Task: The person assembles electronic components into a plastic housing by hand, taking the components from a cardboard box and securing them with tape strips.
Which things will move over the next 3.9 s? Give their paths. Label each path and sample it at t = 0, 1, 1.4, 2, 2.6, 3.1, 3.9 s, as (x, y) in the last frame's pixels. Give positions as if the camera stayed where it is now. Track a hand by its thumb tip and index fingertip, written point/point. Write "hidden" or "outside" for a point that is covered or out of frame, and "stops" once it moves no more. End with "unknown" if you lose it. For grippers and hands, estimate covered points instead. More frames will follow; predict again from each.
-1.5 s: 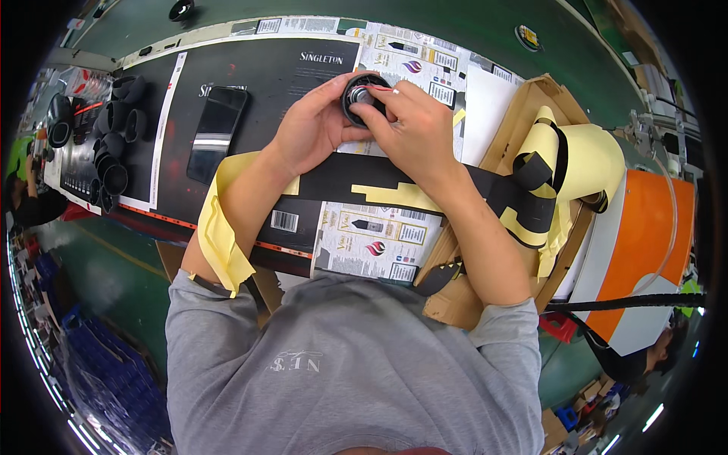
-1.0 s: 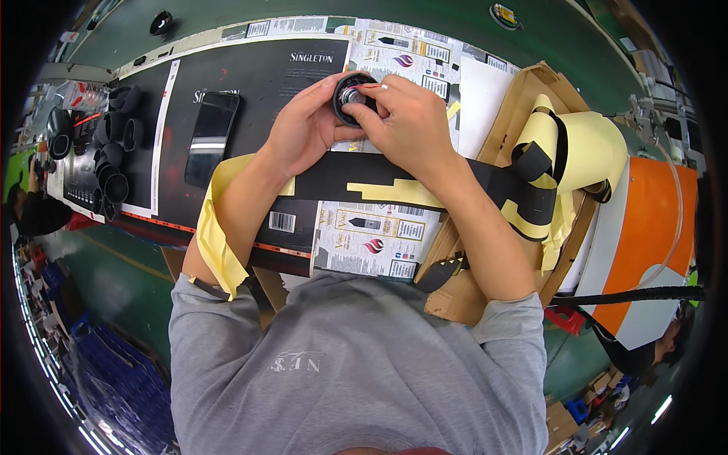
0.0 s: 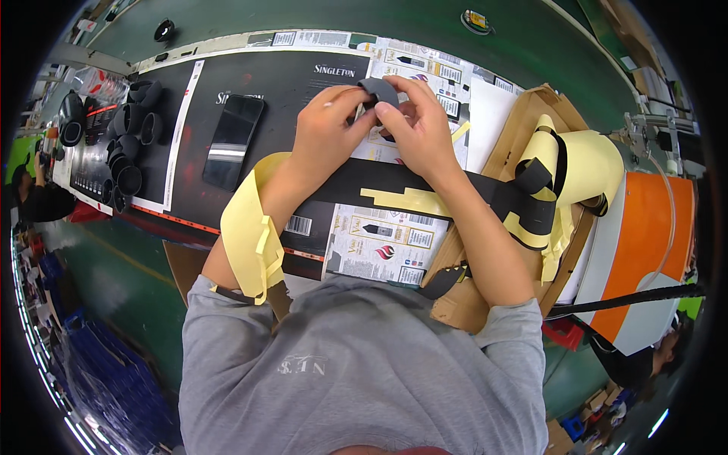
black round plastic housing with wired speaker: (379, 94) (383, 113) (386, 100) (346, 129) (354, 126) (352, 122) (369, 76)
left hand: (373, 112)/(369, 95) (374, 111)/(367, 98) (376, 101)/(364, 76) (390, 111)/(391, 96) (394, 107)/(394, 91) (367, 88)/(391, 82) (349, 75)/(371, 64)
right hand: (377, 108)/(383, 86) (373, 118)/(380, 86) (393, 96)/(394, 67) (385, 216)/(386, 205) (382, 219)/(378, 207) (408, 147)/(412, 141) (390, 59)/(396, 58)

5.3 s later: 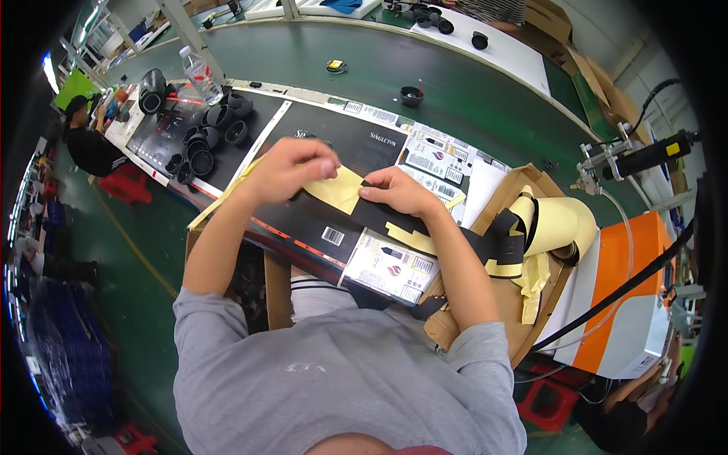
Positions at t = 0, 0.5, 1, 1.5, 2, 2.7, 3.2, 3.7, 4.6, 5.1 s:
long black tape sheet with yellow backing: (392, 221) (391, 219) (393, 223) (381, 219) (389, 233) (421, 227) stops
small round speaker with red wire: (549, 166) (549, 166) (549, 166) (549, 166) (549, 166) (549, 166) (549, 166) (549, 166) (379, 178) (348, 178)
left hand: (326, 171)/(333, 159) (360, 202)/(367, 172) (375, 222)/(382, 194) (326, 207)/(320, 190) (329, 225)/(331, 205) (336, 240)/(332, 196) (327, 229)/(334, 202) (442, 119)/(436, 105) (362, 182)/(368, 177) (350, 173)/(353, 164)
right hand: (359, 192)/(356, 197) (374, 190)/(369, 179) (360, 190)/(363, 162) (374, 215)/(383, 200) (348, 220)/(345, 198) (344, 234)/(346, 194) (346, 246)/(344, 223) (346, 221)/(343, 215) (358, 199)/(361, 187) (362, 194)/(362, 183)

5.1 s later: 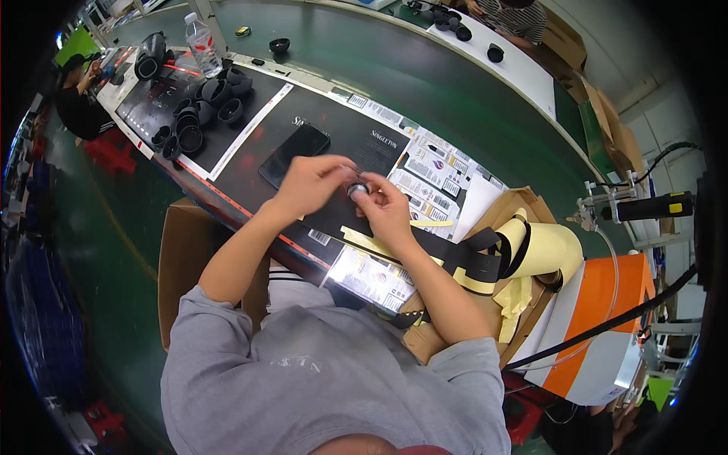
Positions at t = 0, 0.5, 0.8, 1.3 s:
small round speaker with red wire: (358, 190) (351, 190) (340, 201) (374, 174)
left hand: (347, 171)/(351, 163) (320, 168)/(324, 163) (220, 140)/(216, 137) (256, 128)/(262, 122)
right hand: (356, 195)/(357, 183) (356, 203)/(360, 187) (349, 210)/(356, 193) (369, 184)/(374, 175)

